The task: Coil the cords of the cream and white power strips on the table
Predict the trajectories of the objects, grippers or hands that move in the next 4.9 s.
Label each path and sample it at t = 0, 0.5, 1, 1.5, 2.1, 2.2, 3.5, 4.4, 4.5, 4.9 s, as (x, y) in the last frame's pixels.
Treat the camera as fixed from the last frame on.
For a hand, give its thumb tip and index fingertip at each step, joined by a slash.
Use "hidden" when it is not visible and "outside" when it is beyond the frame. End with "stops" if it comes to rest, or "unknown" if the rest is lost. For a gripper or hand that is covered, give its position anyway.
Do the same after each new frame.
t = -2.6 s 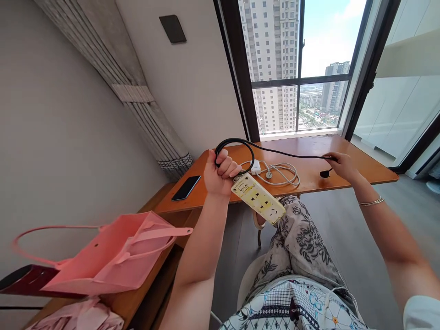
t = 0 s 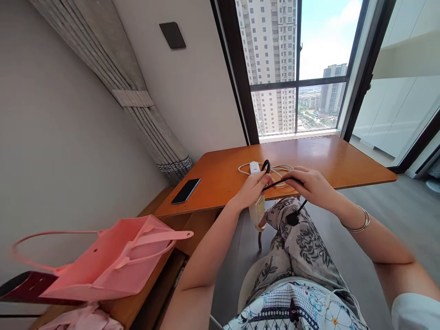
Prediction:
cream power strip with black cord: (257, 212) (274, 237) (275, 212) (277, 218) (279, 222) (280, 216) (284, 227) (281, 229) (281, 228) (279, 226)
left hand: (273, 173)/(271, 184) (258, 167)/(256, 190) (250, 166)/(254, 182) (264, 178)/(265, 189) (276, 193)/(279, 196) (269, 190)/(273, 194) (261, 167)/(265, 190) (263, 169)/(263, 192) (263, 169)/(263, 192) (257, 167)/(260, 190)
right hand: (286, 181)/(281, 183) (284, 170)/(276, 177) (281, 196)/(281, 173) (281, 191)/(275, 183) (279, 192)/(275, 190) (280, 195)/(273, 189) (283, 161)/(284, 170) (288, 169)/(284, 164) (292, 174)/(286, 166) (294, 191)/(284, 187)

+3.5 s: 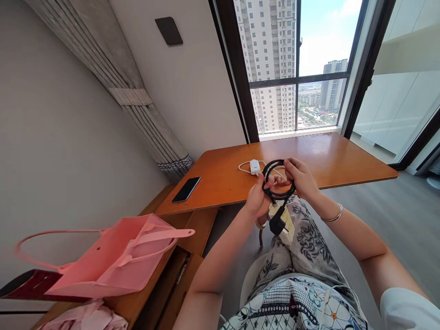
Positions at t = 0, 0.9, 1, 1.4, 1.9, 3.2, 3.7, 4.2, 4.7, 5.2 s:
cream power strip with black cord: (284, 225) (281, 227) (281, 226) (279, 224) (278, 229) (281, 222) (282, 225) (281, 224) (279, 218) (280, 240)
left hand: (260, 165)/(265, 188) (262, 166)/(263, 190) (262, 166)/(263, 190) (257, 165)/(259, 187) (251, 168)/(255, 190) (248, 167)/(253, 191) (262, 169)/(262, 189) (268, 173)/(268, 185) (250, 166)/(253, 179) (253, 168)/(256, 179)
right hand: (283, 159)/(284, 168) (287, 167)/(283, 162) (291, 172)/(286, 164) (294, 188)/(284, 185) (290, 196)/(287, 197) (287, 183)/(288, 174) (286, 167)/(281, 176) (283, 169)/(287, 179) (285, 190)/(278, 182) (281, 225)/(274, 222)

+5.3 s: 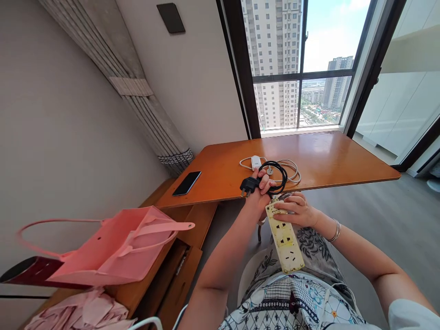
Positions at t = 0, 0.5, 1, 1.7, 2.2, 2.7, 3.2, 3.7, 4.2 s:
cream power strip with black cord: (285, 237) (294, 177) (296, 170) (281, 171) (279, 160) (301, 144) (306, 144) (308, 142) (306, 141)
left hand: (257, 166)/(260, 177) (263, 168)/(264, 179) (282, 177)/(285, 177) (284, 168)/(280, 174) (282, 159)/(280, 164) (281, 165)/(280, 161) (273, 171)/(275, 169) (273, 173)/(276, 171) (273, 173)/(277, 172)
right hand: (281, 219)/(274, 219) (290, 181)/(284, 177) (297, 176)/(292, 172) (290, 177)/(292, 171) (292, 165)/(292, 165) (313, 146)/(312, 149) (317, 143)/(316, 145) (317, 141)/(318, 141) (314, 145)/(315, 143)

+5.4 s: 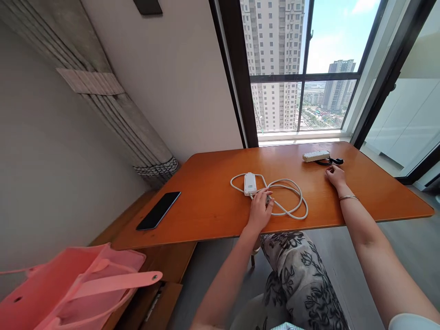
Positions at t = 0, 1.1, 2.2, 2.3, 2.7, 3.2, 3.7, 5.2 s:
white power strip with white cord: (250, 184) (250, 184) (251, 185) (252, 183) (250, 183) (241, 206) (262, 264) (278, 293)
left hand: (271, 198)/(272, 194) (277, 212)/(280, 203) (265, 203)/(270, 194) (258, 203)/(266, 196) (253, 198)/(257, 198) (248, 184)/(251, 183) (272, 219)/(271, 221) (306, 268)/(318, 238)
right hand: (327, 171)/(326, 171) (306, 174)/(305, 173) (280, 211)/(274, 200) (286, 202)/(282, 193) (327, 184)/(329, 173) (334, 194)/(336, 186) (319, 232)/(306, 232) (313, 276)/(299, 262)

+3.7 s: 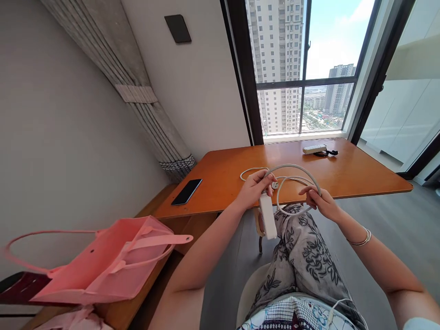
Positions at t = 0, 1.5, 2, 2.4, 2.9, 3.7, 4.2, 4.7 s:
white power strip with white cord: (268, 216) (280, 233) (264, 243) (271, 265) (262, 265) (278, 260) (267, 245) (276, 227)
left hand: (274, 173)/(274, 181) (298, 207)/(307, 192) (305, 224)/(293, 231) (281, 212)/(278, 228) (231, 186)/(245, 209) (245, 192)/(252, 217) (222, 178)/(240, 204) unknown
right hand: (309, 188)/(300, 194) (303, 213)/(294, 208) (297, 225)/(290, 204) (299, 218)/(293, 213) (310, 202)/(306, 206) (304, 181)/(297, 180) (319, 186)/(318, 182) (294, 211)/(285, 206)

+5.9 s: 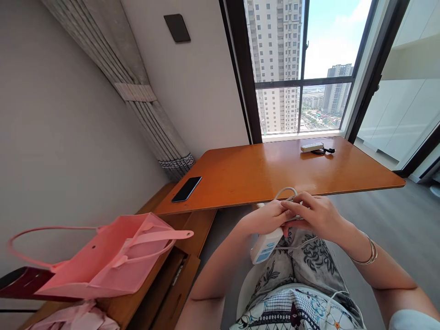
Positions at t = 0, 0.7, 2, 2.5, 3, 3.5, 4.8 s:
white power strip with white cord: (266, 246) (268, 260) (279, 250) (270, 210) (267, 218) (272, 251) (264, 260)
left hand: (299, 209)/(290, 229) (266, 183)/(266, 204) (258, 178)/(262, 200) (222, 183)/(239, 191) unknown
right hand: (287, 221)/(281, 203) (296, 204)/(289, 203) (290, 195)/(283, 204) (287, 213)/(279, 202) (291, 212)/(283, 208) (294, 214)/(286, 207) (299, 184)/(288, 193)

